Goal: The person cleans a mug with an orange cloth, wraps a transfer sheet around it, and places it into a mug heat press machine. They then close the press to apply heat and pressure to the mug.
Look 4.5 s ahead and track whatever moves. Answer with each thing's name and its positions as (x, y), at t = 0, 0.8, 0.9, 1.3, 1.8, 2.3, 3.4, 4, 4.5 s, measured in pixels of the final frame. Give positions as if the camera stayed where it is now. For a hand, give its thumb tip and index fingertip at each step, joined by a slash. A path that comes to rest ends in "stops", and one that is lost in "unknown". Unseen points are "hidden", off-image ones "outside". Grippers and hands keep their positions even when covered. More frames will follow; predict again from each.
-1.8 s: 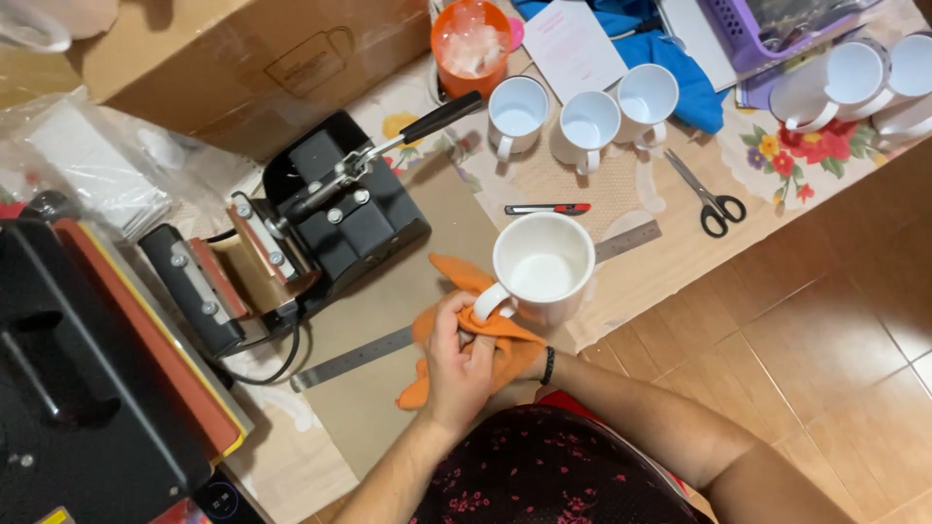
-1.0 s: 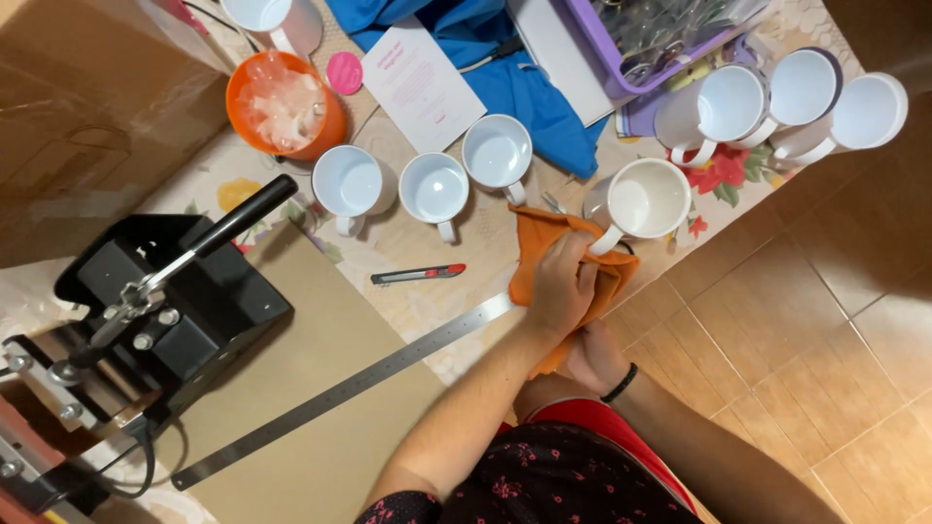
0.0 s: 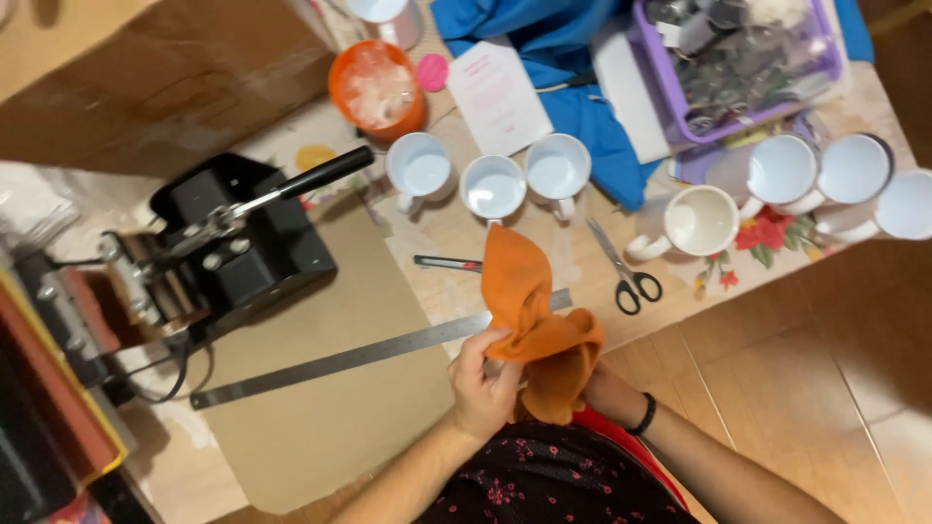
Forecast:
orange cloth: (536, 323) (305, 386) (350, 366) (361, 362) (360, 364) (353, 368) (360, 364) (275, 412) (275, 412)
glossy brown sheet: (150, 282) (150, 282) (150, 282) (142, 286) (142, 283) (137, 286) (116, 293) (194, 336) (282, 384)
left hand: (515, 350)/(502, 333) (220, 465)/(217, 436) (167, 441)/(171, 421) (118, 338)/(145, 335) (134, 327)/(158, 327) (134, 326)/(155, 325) (121, 338)/(140, 335) (71, 504)/(81, 508) (291, 435)/(297, 436)
right hand: (564, 352)/(544, 347) (362, 387)/(367, 369) (371, 380)/(377, 360) (381, 373)/(386, 355) (380, 369)/(387, 357) (379, 364)/(381, 359) (381, 373)/(386, 357) (232, 448)/(228, 425) (308, 399)/(332, 402)

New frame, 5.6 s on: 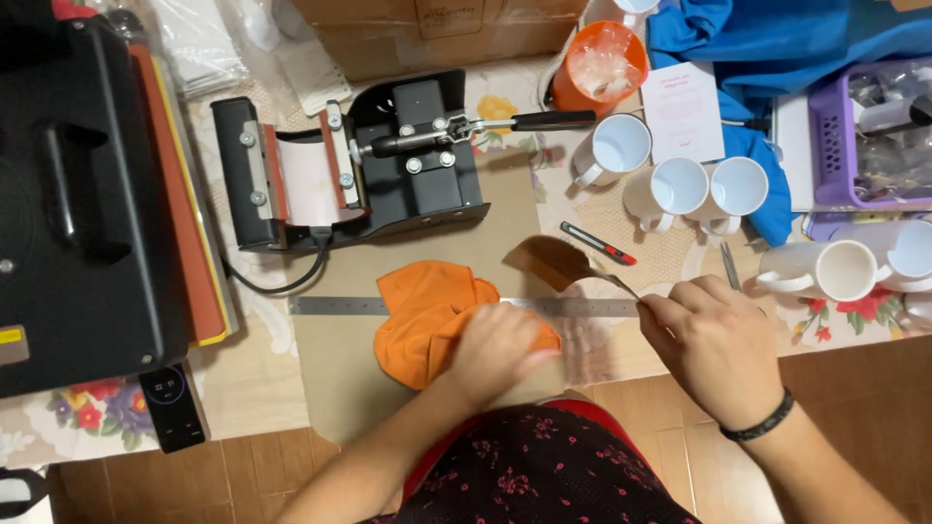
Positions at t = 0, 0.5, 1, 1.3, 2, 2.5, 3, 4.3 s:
orange cloth: (434, 320) (408, 370) (287, 336) stops
glossy brown sheet: (561, 263) (503, 317) (471, 319) (480, 286) stops
black smartphone: (172, 408) (172, 408) (172, 408) (172, 408) (172, 408) (172, 408) (163, 390) (249, 446)
left hand: (559, 360)/(530, 327) (337, 396)/(354, 389) (418, 369)/(381, 313) (410, 302)/(403, 289) (421, 293)/(397, 277) (399, 320)/(388, 315) (211, 393)/(140, 419) (284, 462)/(212, 452)
right hand: (649, 304)/(658, 311) (592, 304)/(609, 311) (548, 303)/(558, 313) (558, 272)/(563, 268) (553, 266)/(561, 263) (565, 187)/(585, 182) (556, 226)/(569, 219) (574, 264)/(584, 253)

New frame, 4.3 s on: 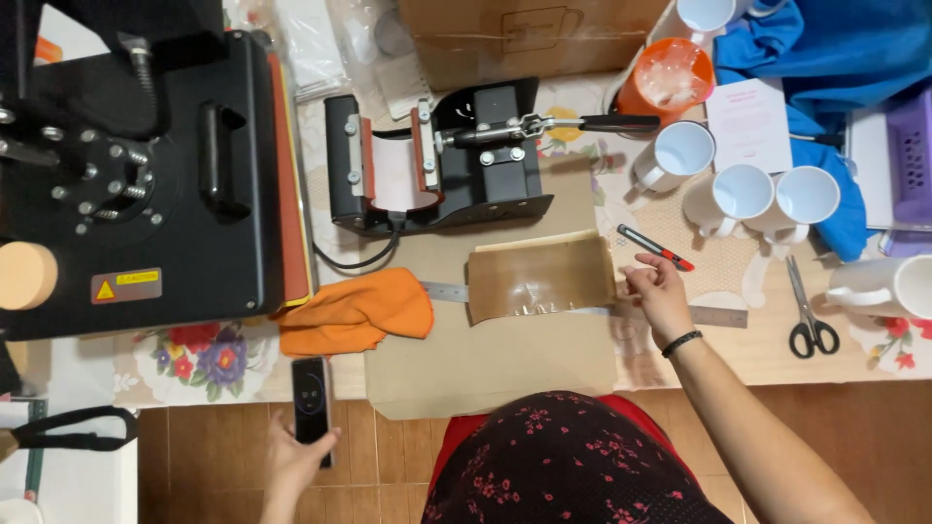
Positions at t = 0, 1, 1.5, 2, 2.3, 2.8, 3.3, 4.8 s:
scorched cream paper sheet: (536, 240) (536, 240) (536, 240) (536, 240) (536, 240) (536, 240) (521, 241) (672, 241)
black smartphone: (310, 409) (791, 300) outside outside outside hidden hidden outside
left hand: (338, 428)/(277, 412) (759, 332)/(724, 295) (645, 329)/(648, 326) (640, 324)/(643, 322) (624, 332)/(623, 326) (490, 312)/(469, 306) (467, 286)/(463, 285) (479, 303)/(472, 284)
right hand: (627, 270)/(637, 260) (828, 318)/(808, 299) outside outside outside (604, 259)/(611, 228) (589, 258)/(605, 248) (606, 268)/(600, 257)

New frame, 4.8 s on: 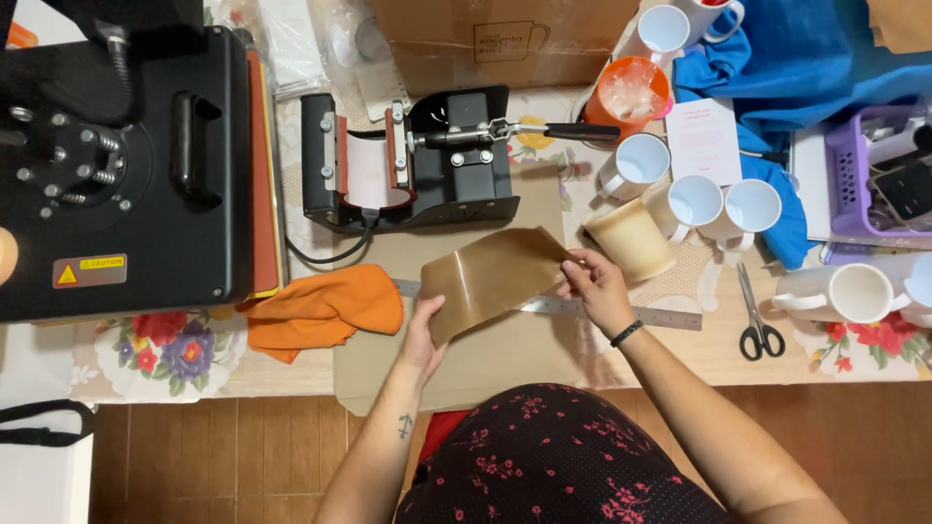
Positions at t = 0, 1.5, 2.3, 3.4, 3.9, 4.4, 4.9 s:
glossy brown sheet: (492, 279) (437, 309) (540, 255) (500, 262) (505, 262) stops
scorched cream paper sheet: (631, 242) (578, 226) (512, 217) (501, 298) hidden hidden hidden
left hand: (447, 298)/(442, 280) (407, 293)/(422, 281) (476, 259)/(477, 255) (430, 271)/(427, 261) (455, 277)/(448, 270) (458, 277)/(455, 267) (460, 280)/(457, 268)
right hand: (569, 266)/(564, 256) (616, 241)/(615, 227) (554, 267)/(550, 256) (558, 259)/(563, 252) (564, 247)/(572, 241) (604, 196)/(617, 196) (619, 189)/(615, 185)

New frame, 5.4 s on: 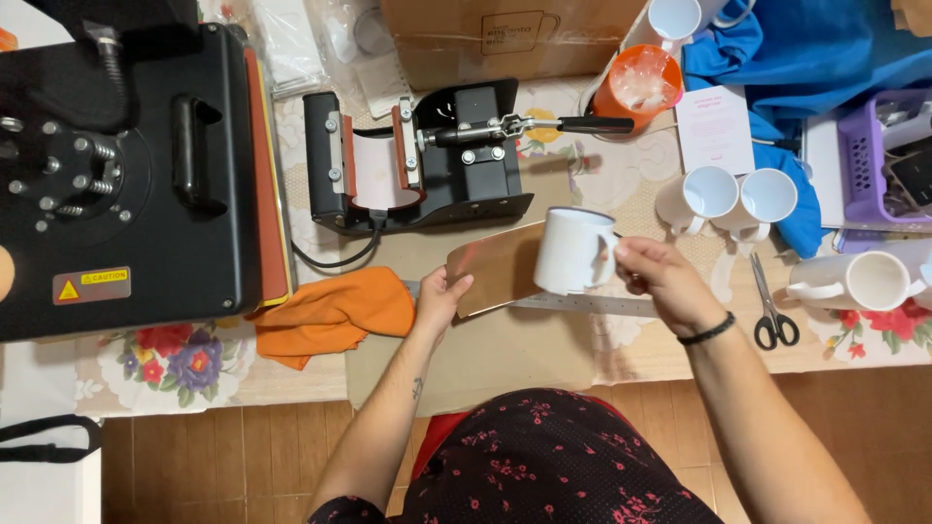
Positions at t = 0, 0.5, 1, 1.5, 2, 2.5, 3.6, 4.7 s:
glossy brown sheet: (502, 269) (492, 268) (489, 270) (520, 266) (519, 269) (497, 290) (514, 286) (524, 282)
scorched cream paper sheet: hidden hidden hidden (506, 267) (499, 270) (485, 290) (502, 271) (521, 264)
white mug with paper wrap: (575, 250) (518, 263) (513, 266) (528, 263) (526, 266) (510, 291) (525, 294) (521, 291)
left hand: (473, 276)/(469, 265) (474, 270)/(469, 258) (484, 269)/(475, 257) (502, 267)/(494, 262) (504, 274)/(504, 252) (487, 283)/(515, 273) (473, 320)/(477, 258) (528, 359)/(502, 268)
right hand: (618, 249)/(606, 255) (539, 257)/(537, 265) (540, 256)/(537, 264) (541, 253)/(538, 260) (540, 252)/(539, 266) (592, 254)/(594, 193) (553, 305)/(555, 274) (537, 315)/(538, 299)

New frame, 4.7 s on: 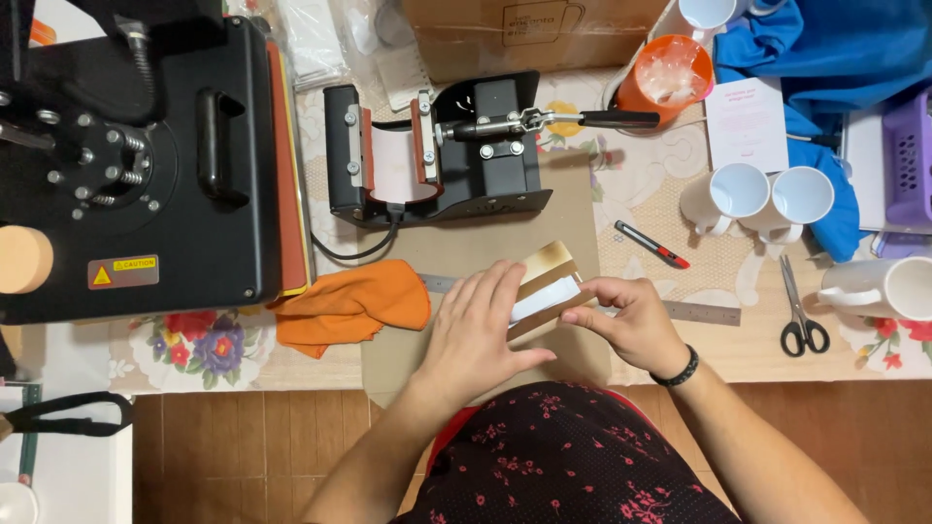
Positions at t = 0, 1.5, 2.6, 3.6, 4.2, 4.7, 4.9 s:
glossy brown sheet: (545, 282) (537, 279) (533, 277) (526, 313) hidden hidden hidden
scorched cream paper sheet: (542, 263) (526, 265) (524, 265) (556, 333) (530, 289) (555, 324) (532, 292)
white mug with paper wrap: (542, 294) (533, 289) (534, 288) (558, 299) (569, 323) (544, 293) (530, 292)
left hand: (546, 360)/(522, 267) (526, 313)/(514, 299) (532, 323)/(512, 302) (531, 340)/(496, 327) (542, 342)/(499, 345) (523, 331)/(487, 316) (493, 301)/(487, 286)
right hand: (557, 316)/(559, 300) (540, 317)/(546, 308) (539, 315)/(557, 308) (558, 349)/(558, 257) (576, 387)/(566, 271) (622, 358)/(574, 219) (591, 377)/(581, 216)

